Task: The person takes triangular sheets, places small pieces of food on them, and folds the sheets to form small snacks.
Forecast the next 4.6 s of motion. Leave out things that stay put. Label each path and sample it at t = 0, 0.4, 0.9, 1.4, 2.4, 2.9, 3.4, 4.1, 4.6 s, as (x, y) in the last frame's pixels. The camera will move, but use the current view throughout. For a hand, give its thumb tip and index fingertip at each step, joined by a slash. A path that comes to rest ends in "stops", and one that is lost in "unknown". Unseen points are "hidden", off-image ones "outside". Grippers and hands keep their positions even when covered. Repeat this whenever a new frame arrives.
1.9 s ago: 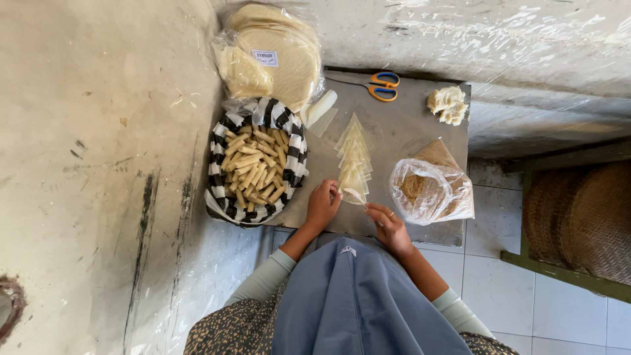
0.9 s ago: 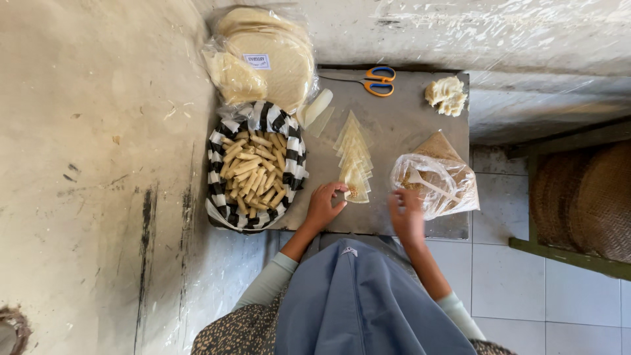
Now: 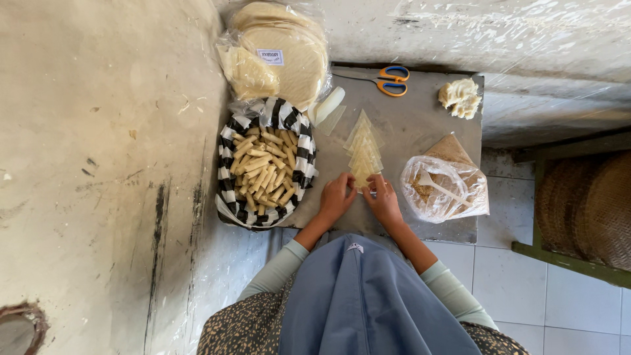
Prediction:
pale plastic spoon: (440, 188) (440, 188) (440, 188) (440, 188) (440, 188) (440, 188) (440, 188) (453, 191) (417, 191)
triangular pastry sheet: (362, 180) (361, 185) (361, 185) (360, 187) (357, 165) (351, 152) (326, 155) hidden hidden
left hand: (356, 189)/(353, 180) (356, 192)/(352, 187) (357, 184)/(352, 182) (355, 189)/(350, 187) (363, 172)/(364, 164) (345, 151)/(352, 152) (322, 158)/(329, 156) (365, 202)/(366, 184) (347, 190)/(339, 181)
right hand: (364, 189)/(368, 182) (366, 195)/(370, 190) (367, 187)/(370, 182) (365, 190)/(368, 185) (388, 203)/(377, 186) (397, 205)/(392, 194) (472, 197)/(480, 190) (470, 197)/(461, 196) (449, 197)/(439, 199)

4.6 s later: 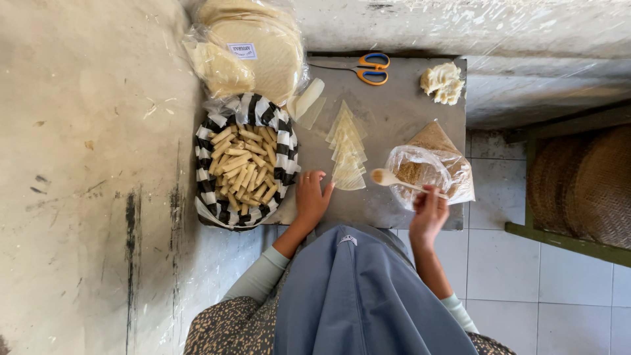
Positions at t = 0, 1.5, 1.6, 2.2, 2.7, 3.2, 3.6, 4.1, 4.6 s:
pale plastic spoon: (402, 183) (441, 180) (433, 178) stops
left hand: (333, 185)/(324, 176) (341, 193)/(342, 181) (341, 191)/(343, 182) (344, 184)/(342, 182) (343, 176)/(342, 174) (339, 181)/(338, 178) (342, 175)/(336, 174) (341, 174)/(337, 171) (341, 170)/(340, 167)
right hand: (434, 189)/(424, 191) (452, 190)/(464, 183) (456, 193)/(481, 191) (360, 186)/(364, 181) (353, 180)/(355, 171) (355, 181)/(353, 177) (351, 177)/(355, 174) (354, 174)/(353, 170) (355, 180)/(352, 169)

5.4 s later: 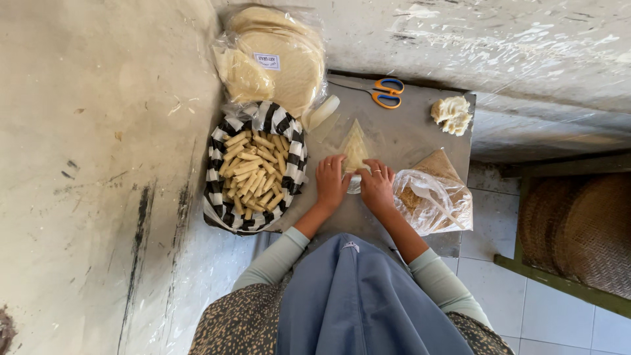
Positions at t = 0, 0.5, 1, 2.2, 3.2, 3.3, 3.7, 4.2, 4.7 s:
pale plastic spoon: (436, 202) (436, 202) (436, 202) (436, 202) (440, 208) (441, 209) (434, 208) (436, 212) (447, 216)
triangular pastry sheet: (353, 171) (352, 170) (347, 173) (314, 161) hidden hidden hidden hidden hidden
left hand: (351, 174)/(345, 155) (346, 188)/(346, 169) (350, 195)/(348, 184) (311, 165)/(309, 157) (349, 215)/(352, 198) (348, 214)/(350, 199) (340, 196)/(333, 188) stops
right hand: (364, 181)/(357, 174) (361, 175)/(359, 171) (362, 183)/(359, 164) (405, 205)/(408, 202) (460, 216)/(450, 213) (465, 219)/(455, 216) (450, 216)/(440, 213) (455, 223)/(447, 220) (471, 229)/(460, 227)

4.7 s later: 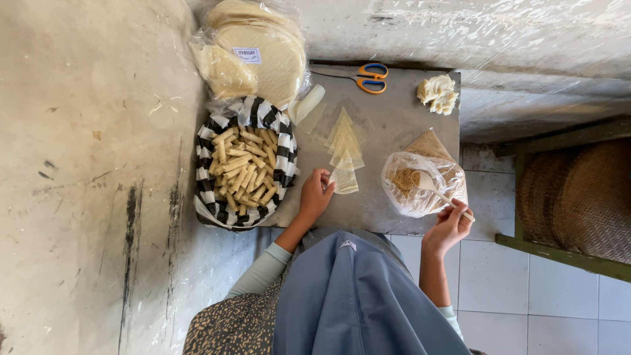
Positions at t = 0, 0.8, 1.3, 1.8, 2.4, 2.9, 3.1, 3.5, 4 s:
pale plastic spoon: (441, 195) (352, 191) (422, 184) stops
pale pastry offcut strip: (310, 102) (310, 102) (310, 102) (310, 102) (331, 100) (350, 180) (356, 179) (355, 179) (370, 178)
left hand: (335, 184)/(327, 174) (331, 179)/(328, 171) (332, 184)/(328, 171) (331, 170)/(323, 158) (323, 114)/(319, 105) (345, 174)/(352, 168) (349, 178)/(350, 173) (351, 184)/(343, 173) (332, 157)/(325, 150)
right hand: (465, 206)/(454, 204) (364, 204)/(359, 200) (444, 200)/(434, 199) (452, 191)/(480, 195) (397, 183)/(403, 174) (357, 178)/(356, 163) (353, 183)/(367, 156) (356, 185)/(363, 164) (364, 184)/(368, 167)

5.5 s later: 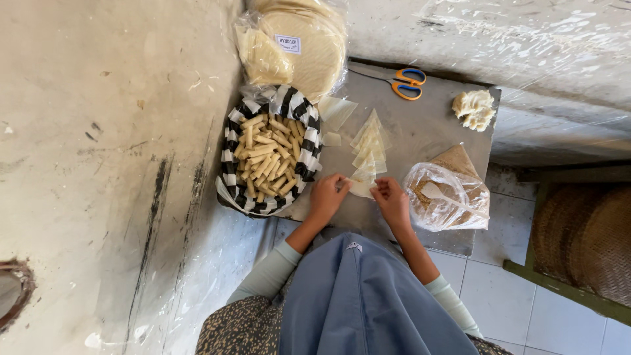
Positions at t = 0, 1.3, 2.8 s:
left hand: (349, 184)/(343, 182) (358, 189)/(347, 176) (359, 183)/(357, 175)

